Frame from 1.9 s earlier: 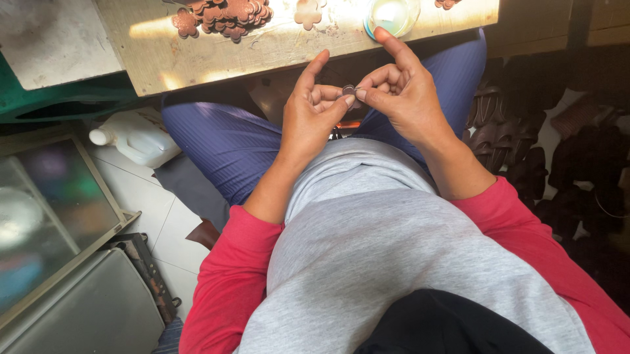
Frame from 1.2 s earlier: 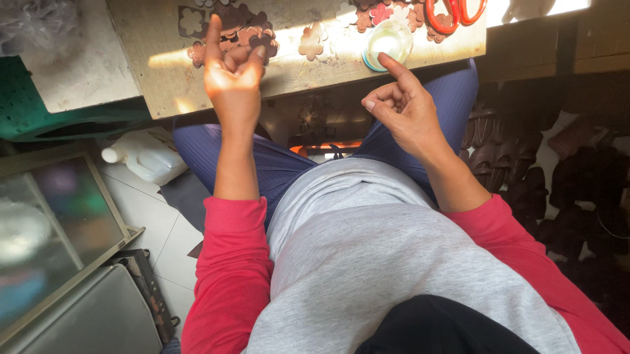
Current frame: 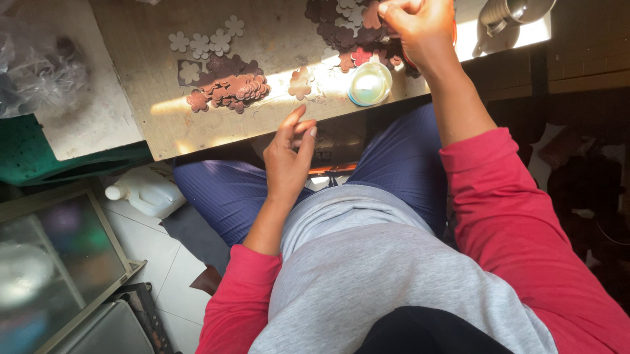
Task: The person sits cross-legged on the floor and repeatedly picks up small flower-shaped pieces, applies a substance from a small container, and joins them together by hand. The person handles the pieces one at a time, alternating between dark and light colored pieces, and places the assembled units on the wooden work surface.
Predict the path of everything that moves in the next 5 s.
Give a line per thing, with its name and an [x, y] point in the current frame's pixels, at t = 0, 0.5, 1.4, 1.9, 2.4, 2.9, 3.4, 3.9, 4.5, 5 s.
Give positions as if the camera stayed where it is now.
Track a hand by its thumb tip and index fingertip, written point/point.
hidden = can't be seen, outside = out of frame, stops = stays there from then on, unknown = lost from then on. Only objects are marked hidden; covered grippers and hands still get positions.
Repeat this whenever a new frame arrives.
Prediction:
brown flower cutout with white back: [372, 16] [342, 121] [326, 134] [326, 133] [335, 132] [339, 133] [340, 135] [349, 145] [348, 134] [357, 125]
left hand: [313, 131]/[301, 106] [337, 127]/[333, 105] [321, 138]/[322, 122] [321, 138]/[320, 121] [329, 139]/[320, 113] [330, 142]/[319, 111] [329, 144]/[316, 112] [338, 150]/[324, 115] [322, 125]/[316, 101] [307, 84]/[292, 71]
right hand: [382, 10]/[377, 15] [352, 141]/[367, 94] [358, 105]/[369, 87] [359, 105]/[377, 88] [373, 136]/[372, 127] [355, 151]/[343, 138] [369, 148]/[359, 141] [364, 137]/[364, 99] [361, 133]/[371, 88] [371, 125]/[380, 84]

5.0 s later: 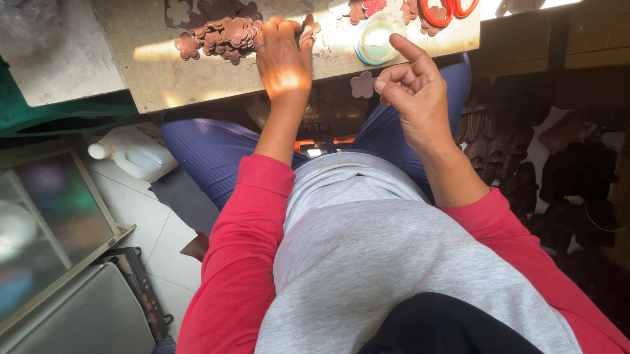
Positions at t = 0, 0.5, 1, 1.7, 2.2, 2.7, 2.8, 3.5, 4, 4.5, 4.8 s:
brown flower cutout with white back: [363, 86] [359, 87] [356, 94] [346, 111] [343, 112] [342, 111] [341, 111] [339, 109] [337, 104] [290, 74] hidden
brown flower cutout: [308, 29] [316, 49] [335, 93] [339, 116] [341, 114] [340, 113] [340, 112] [338, 110] [337, 105] [290, 74] hidden
left hand: [311, 37]/[295, 20] [312, 57]/[308, 43] [330, 85]/[337, 77] [324, 95]/[337, 82] [325, 96]/[339, 85] [325, 97]/[338, 85] [329, 100]/[338, 85] [339, 108]/[335, 82] [336, 103]/[331, 80] [296, 74]/[277, 50] [244, 23]/outside
right hand: [378, 85]/[392, 39] [375, 86]/[386, 40] [372, 90]/[384, 41] [361, 104]/[365, 59] [357, 105]/[366, 58] [354, 105]/[365, 57] [354, 104]/[365, 57] [358, 102]/[372, 55] [354, 102]/[367, 57] [358, 100]/[370, 58] [377, 73]/[393, 29]

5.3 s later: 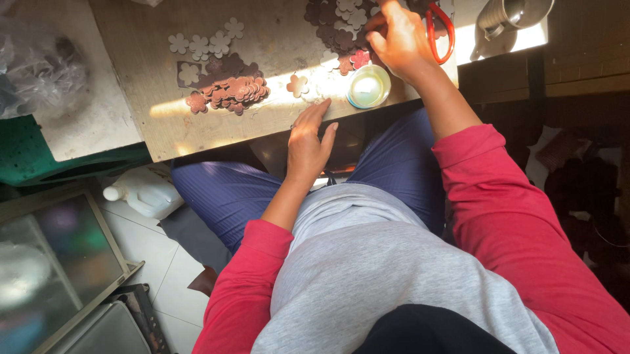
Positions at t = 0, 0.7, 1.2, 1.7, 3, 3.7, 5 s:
flower cutout with white back: hidden [344, 47] [334, 110] [330, 124] [327, 129] [325, 134] [336, 137]
left hand: [334, 125]/[326, 101] [329, 123]/[323, 101] [327, 111]/[326, 94] [323, 129]/[319, 105] [318, 135]/[310, 110] [316, 136]/[319, 121] [325, 141]/[309, 112]
right hand: [365, 30]/[368, 0] [354, 54]/[345, 4] [342, 107]/[343, 49] [349, 134]/[336, 124] [396, 109]/[387, 96] [361, 109]/[372, 90] [353, 154]/[339, 142]

